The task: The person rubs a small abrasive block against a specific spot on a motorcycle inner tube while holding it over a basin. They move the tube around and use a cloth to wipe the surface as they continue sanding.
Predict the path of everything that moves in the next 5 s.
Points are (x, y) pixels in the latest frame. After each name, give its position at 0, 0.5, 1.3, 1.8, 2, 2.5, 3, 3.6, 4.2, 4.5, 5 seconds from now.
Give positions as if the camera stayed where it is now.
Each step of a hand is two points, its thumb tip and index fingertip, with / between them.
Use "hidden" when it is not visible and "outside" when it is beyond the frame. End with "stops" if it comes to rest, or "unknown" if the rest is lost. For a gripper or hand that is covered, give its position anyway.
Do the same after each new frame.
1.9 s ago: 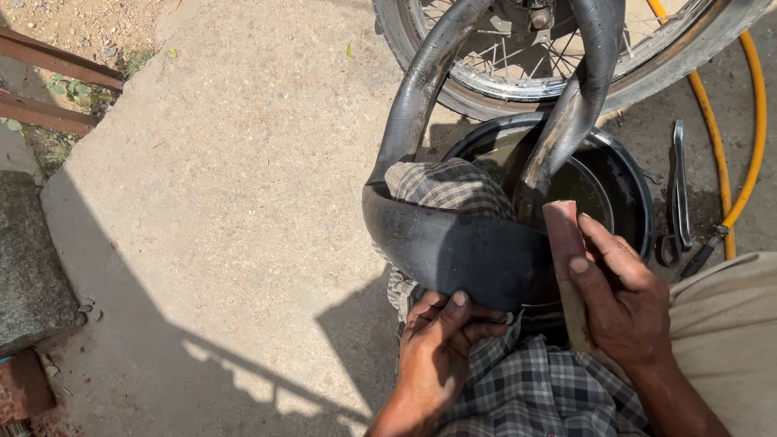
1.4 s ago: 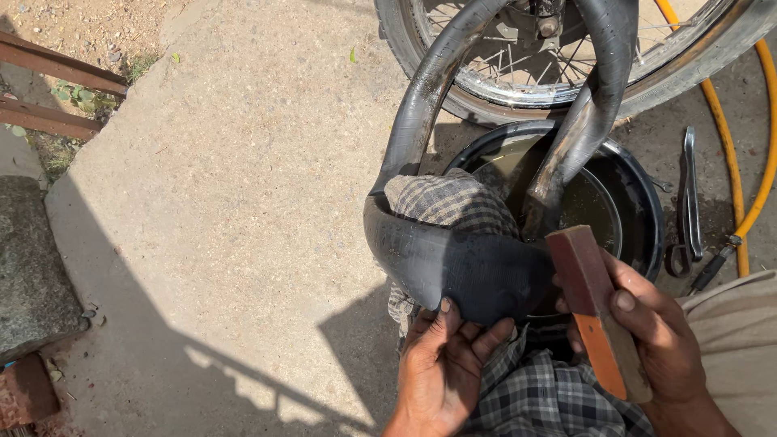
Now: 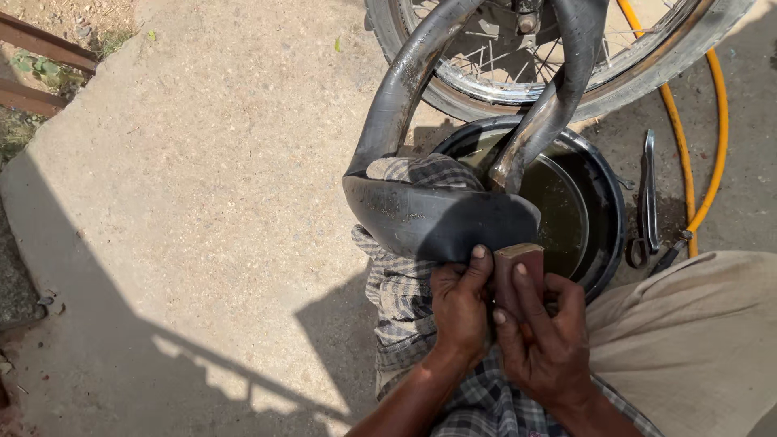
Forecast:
black rubber inner tube: (437, 223) (417, 228) (431, 229) (439, 235) (432, 237) (432, 252) (431, 232) (439, 244) (457, 231) (435, 230) (421, 230)
red and orange sanding block: (522, 308) (501, 257) (511, 249) (526, 314) (515, 219) (545, 260) (520, 313) (539, 232) (578, 273) (526, 291) (507, 314)
left hand: (476, 248)/(498, 270) (458, 245)/(486, 268) (475, 261)/(496, 269) (474, 247)/(493, 267) (477, 260)/(494, 277) (467, 265)/(485, 273) (484, 262)/(506, 282) (486, 261)/(499, 291) (471, 276)/(494, 278) (454, 267)/(480, 269) (461, 256)/(476, 292)
right hand: (498, 293)/(513, 244) (490, 261)/(499, 217) (507, 258)/(517, 215) (498, 306)/(511, 259) (502, 241)/(514, 202) (522, 255)/(534, 211) (510, 291)/(522, 245) (528, 252)/(541, 211) (562, 252)/(583, 208) (511, 304)/(526, 257) (499, 284)/(508, 237)

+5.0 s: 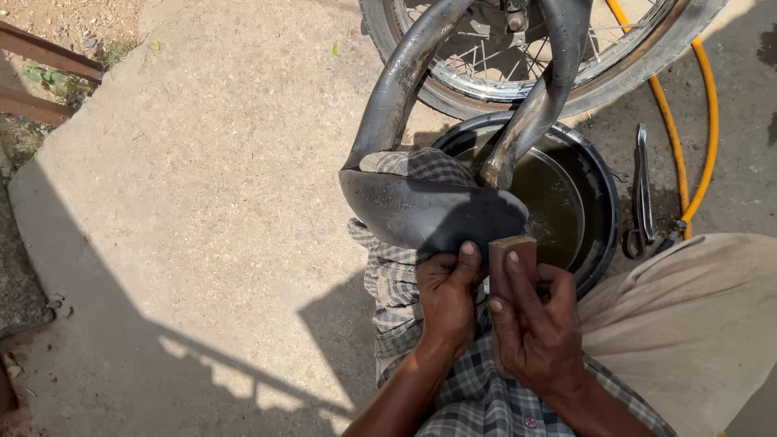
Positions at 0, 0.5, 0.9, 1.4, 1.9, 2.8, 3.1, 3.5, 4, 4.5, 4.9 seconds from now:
black rubber inner tube: (431, 216) (435, 208) (438, 214) (445, 227) (450, 243) (446, 221) (445, 222) (439, 215) (432, 224) (436, 243) (443, 233)
red and orange sanding block: (512, 301) (516, 251) (520, 258) (539, 217) (566, 241) (537, 203) (522, 269) (519, 262) (516, 212) (539, 269) (542, 285)
left hand: (469, 243)/(482, 280) (475, 248)/(489, 269) (483, 254)/(495, 282) (486, 257)/(498, 290) (464, 265)/(478, 279) (482, 250)/(500, 241) (489, 238)/(509, 237) (486, 235)/(506, 241) (480, 245)/(503, 244) (472, 247)/(482, 230) (482, 243)/(494, 228)
right hand: (507, 272)/(518, 226) (500, 250)/(511, 207) (510, 251)/(523, 210) (529, 220)/(547, 206) (565, 218)/(584, 176) (515, 219)/(542, 171) (503, 256)/(517, 212) (506, 257)/(521, 214) (510, 226)/(523, 186) (523, 254)/(541, 209) (525, 260)/(545, 217)

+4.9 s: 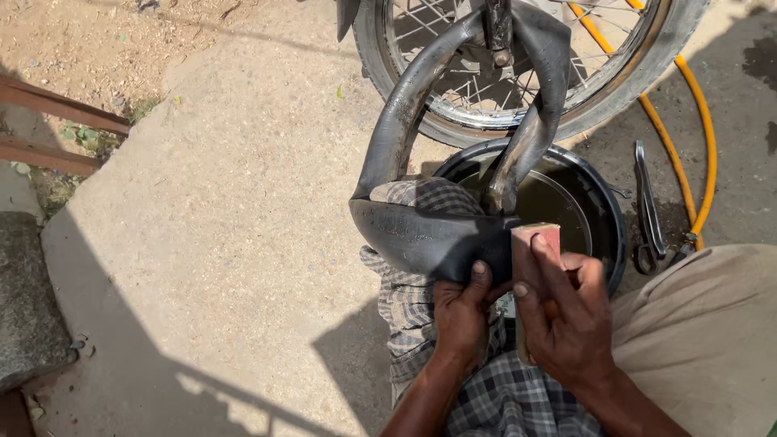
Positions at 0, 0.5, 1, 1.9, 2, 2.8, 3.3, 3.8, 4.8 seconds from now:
black rubber inner tube: (437, 245) (437, 228) (438, 226) (455, 224) (457, 223) (430, 232) (425, 225) (430, 219) (425, 230)
red and orange sanding block: (534, 291) (522, 293) (521, 234) (562, 252) (561, 252) (522, 186) (527, 227) (512, 282) (519, 203)
left hand: (474, 253)/(486, 239) (488, 251)/(505, 247) (489, 259)/(507, 274) (448, 239)/(482, 240) (449, 240)/(477, 236) (464, 241)/(466, 225) (465, 231)/(470, 214) (484, 230)/(502, 233) (485, 247)/(503, 244)
right hand: (516, 268)/(532, 225) (502, 275)/(517, 233) (514, 232)/(534, 201) (568, 232)/(565, 199) (564, 221)/(555, 192) (507, 200)/(521, 155) (516, 217)/(528, 174) (506, 248)/(518, 206) (509, 206)/(517, 167)

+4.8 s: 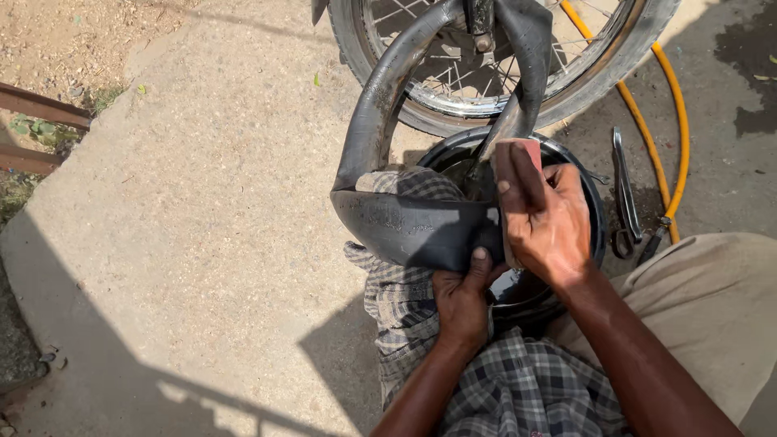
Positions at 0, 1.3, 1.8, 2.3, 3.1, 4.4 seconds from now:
black rubber inner tube: (422, 233) (427, 253) (443, 239) (438, 234) (446, 225) (437, 217)
red and orange sanding block: (518, 203) (529, 209) (595, 271) (541, 267) (558, 280) (515, 199)
left hand: (485, 248)/(502, 244) (459, 255)/(474, 245) (456, 283)/(456, 270) (461, 285)/(442, 276) (485, 266)/(474, 271) (498, 254)/(502, 253)
right hand: (508, 206)/(516, 166) (532, 198)/(541, 158) (618, 257)/(583, 238) (563, 254)/(539, 231) (574, 258)/(522, 245) (507, 215)/(508, 184)

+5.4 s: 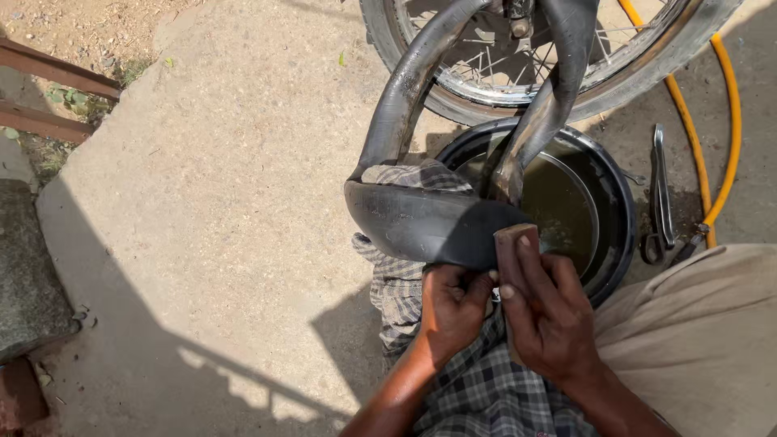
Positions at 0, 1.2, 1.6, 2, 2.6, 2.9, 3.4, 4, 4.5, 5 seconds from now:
black rubber inner tube: (433, 227) (431, 235) (435, 243) (438, 247) (437, 277) (445, 244) (436, 231) (417, 222) (427, 233) (420, 234)
red and orange sanding block: (520, 290) (511, 281) (512, 290) (509, 305) (505, 249) (563, 276) (531, 269) (485, 238) (522, 215) (506, 277)
left hand: (491, 282)/(494, 288) (488, 284)/(489, 294) (489, 291)/(491, 298) (483, 298)/(486, 292) (488, 313)/(487, 307) (459, 288)/(452, 292) (424, 258)/(442, 256) (449, 255)/(456, 294) (460, 248)/(484, 252) (444, 247)/(464, 256)
right hand: (495, 282)/(507, 234) (494, 275)/(490, 233) (494, 287)/(492, 247) (488, 304)/(489, 259) (509, 260)/(519, 210) (550, 262)/(562, 218) (519, 260)/(531, 217) (477, 256)/(484, 209) (495, 220)/(513, 172) (489, 255)/(498, 212)

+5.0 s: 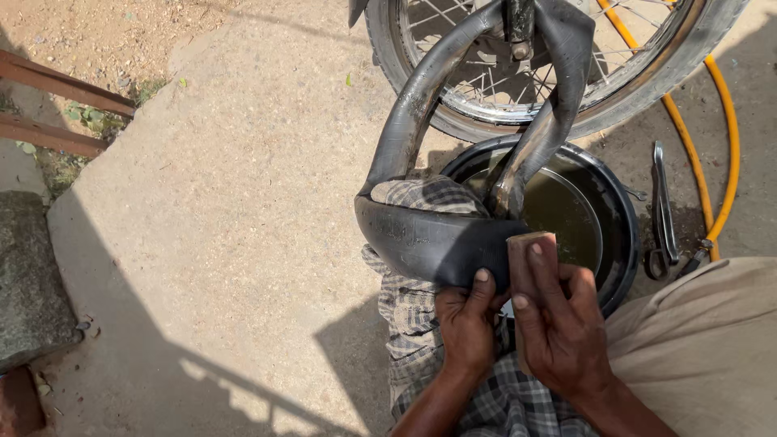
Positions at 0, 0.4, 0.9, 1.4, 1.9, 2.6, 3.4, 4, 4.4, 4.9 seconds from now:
red and orange sanding block: (534, 300) (532, 289) (516, 315) (544, 297) (551, 293) (538, 316) (544, 309) (547, 238) (545, 244) (557, 303)
left hand: (466, 263)/(487, 273) (469, 270)/(495, 276) (476, 268)/(502, 285) (455, 268)/(481, 261) (457, 257)/(496, 255) (474, 250)/(506, 251) (480, 260)/(502, 253) (466, 254)/(484, 242) (471, 255)/(490, 243) (472, 255)/(492, 246)
right hand: (516, 276)/(528, 231) (515, 268)/(525, 223) (497, 293)/(502, 247) (547, 273)/(554, 226) (540, 298)/(557, 248) (519, 305)/(534, 262) (520, 296)/(533, 255) (538, 237)/(556, 198) (530, 239)/(547, 199) (543, 280)/(559, 240)

